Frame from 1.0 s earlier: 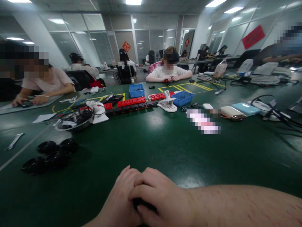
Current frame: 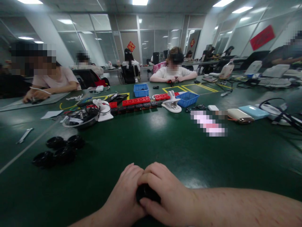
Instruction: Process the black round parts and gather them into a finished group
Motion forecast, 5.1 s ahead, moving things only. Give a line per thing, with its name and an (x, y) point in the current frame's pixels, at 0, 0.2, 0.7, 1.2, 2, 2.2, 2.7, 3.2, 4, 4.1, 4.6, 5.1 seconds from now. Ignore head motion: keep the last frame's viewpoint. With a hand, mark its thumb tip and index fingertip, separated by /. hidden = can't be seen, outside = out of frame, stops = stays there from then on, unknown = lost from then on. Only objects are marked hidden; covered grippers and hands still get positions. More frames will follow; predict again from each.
left hand: (146, 199)/(150, 187) (143, 202)/(148, 194) (146, 197)/(150, 181) (141, 206)/(148, 194) (143, 196)/(149, 183) (140, 199)/(148, 193) (150, 207)/(151, 183) (143, 201)/(145, 192) (145, 201)/(149, 189) (146, 202)/(149, 192) (141, 203)/(153, 186) (147, 200)/(151, 187)
right hand: (144, 202)/(139, 189) (147, 204)/(136, 196) (149, 206)/(135, 196) (147, 204)/(137, 197) (143, 204)/(134, 189) (149, 202)/(136, 199) (142, 211)/(133, 192) (145, 202)/(137, 196) (143, 199)/(134, 189) (143, 201)/(135, 192) (144, 202)/(134, 195) (144, 201)/(136, 192)

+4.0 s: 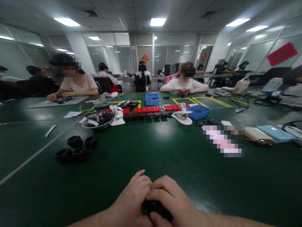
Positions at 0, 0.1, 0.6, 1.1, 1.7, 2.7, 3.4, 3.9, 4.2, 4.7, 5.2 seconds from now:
black round part: (155, 208) (155, 209) (152, 210) (156, 209) (153, 204) (151, 200) (157, 194) (157, 204) (155, 198) (155, 206) (155, 214)
left hand: (154, 217)/(158, 204) (155, 218)/(158, 207) (150, 218)/(163, 202) (155, 215)/(161, 203) (152, 207)/(163, 189) (155, 209)/(163, 180) (152, 203)/(157, 192) (156, 209)/(157, 203) (152, 201)/(156, 195) (149, 205)/(154, 202) (156, 226)/(157, 206)
right hand: (154, 214)/(146, 200) (155, 215)/(147, 204) (156, 217)/(146, 207) (155, 215)/(148, 204) (154, 217)/(146, 203) (162, 207)/(149, 201) (160, 201)/(153, 187) (161, 215)/(151, 200) (158, 208)/(152, 198) (159, 213)/(153, 207) outside/(147, 215)

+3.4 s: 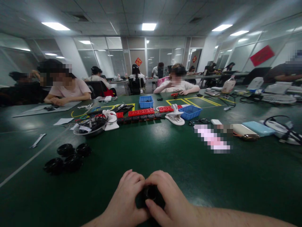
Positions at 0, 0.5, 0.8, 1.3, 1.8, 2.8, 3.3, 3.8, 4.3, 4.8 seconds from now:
black round part: (150, 195) (149, 205) (148, 200) (148, 207) (148, 215) (146, 203) (147, 204) (145, 203) (146, 210) (147, 213)
left hand: (146, 205)/(151, 194) (150, 210)/(151, 204) (146, 203)/(149, 196) (143, 207)/(147, 204) (150, 226)/(151, 207) (141, 211)/(149, 201) (145, 208)/(146, 199) (142, 206)/(153, 188) (143, 211)/(147, 207) (143, 209)/(146, 204)
right hand: (152, 202)/(145, 188) (151, 215)/(142, 201) (150, 208)/(144, 199) (151, 213)/(144, 208) outside/(139, 216) (147, 215)/(140, 203) (147, 215)/(142, 201) (150, 209)/(138, 201) (152, 219)/(143, 221) (150, 217)/(142, 221)

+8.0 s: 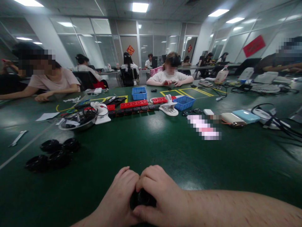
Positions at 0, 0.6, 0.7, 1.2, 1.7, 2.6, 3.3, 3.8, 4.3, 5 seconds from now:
black round part: (143, 199) (138, 204) (140, 205) (142, 194) (134, 210) (140, 201) (132, 216) (136, 208) (128, 222) (137, 215)
left hand: (145, 208)/(141, 195) (145, 213)/(143, 202) (147, 213)/(145, 199) (141, 208)/(138, 195) (137, 220)/(141, 206) (143, 211)/(139, 202) outside/(141, 209) (138, 223)/(139, 205) outside/(135, 220) outside/(135, 215)
right hand: (133, 217)/(138, 194) (142, 221)/(136, 223) (140, 221)/(131, 215) (131, 211)/(138, 194) outside (131, 217)/(139, 201) outside (132, 226)/(135, 206) outside outside/(131, 222)

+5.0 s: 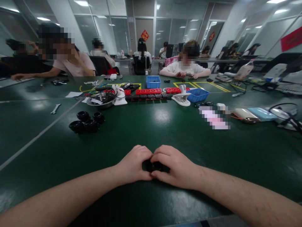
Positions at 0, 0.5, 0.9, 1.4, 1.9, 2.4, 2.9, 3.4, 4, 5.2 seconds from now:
black round part: (154, 166) (156, 170) (159, 167) (157, 163) (158, 156) (157, 155) (159, 158) (158, 161) (162, 162) (161, 161)
left hand: (155, 176)/(152, 167) (153, 180)/(154, 164) (153, 178)/(166, 162) (159, 172)/(156, 159) (157, 165)/(163, 152) (159, 163)/(154, 151) (155, 161)/(166, 157) (158, 171)/(155, 159) (153, 165)/(170, 168) (156, 165)/(166, 160)
right hand: (153, 174)/(152, 167) (162, 175)/(150, 167) (166, 180)/(157, 159) (157, 176)/(159, 163) (159, 166)/(156, 156) (155, 165)/(160, 156) (161, 170)/(155, 159) (158, 175)/(160, 162) (162, 174)/(158, 164) (160, 175)/(159, 163)

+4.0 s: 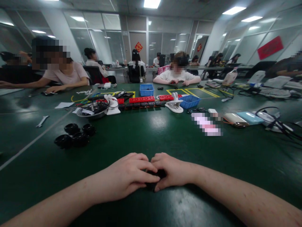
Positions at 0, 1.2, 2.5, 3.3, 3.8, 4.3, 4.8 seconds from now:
black round part: (154, 178) (154, 176) (151, 173) stops
left hand: (145, 183)/(162, 185) (148, 182)/(159, 175) (147, 178)/(150, 167) (147, 179)/(159, 172) (152, 182)/(152, 165) (146, 177)/(160, 172) (151, 180)/(149, 170)
right hand: (156, 191)/(151, 180) (153, 193)/(152, 177) (149, 185)/(154, 172) (151, 188)/(153, 173) (148, 189)/(152, 170) (153, 185)/(155, 174) (149, 188)/(153, 170)

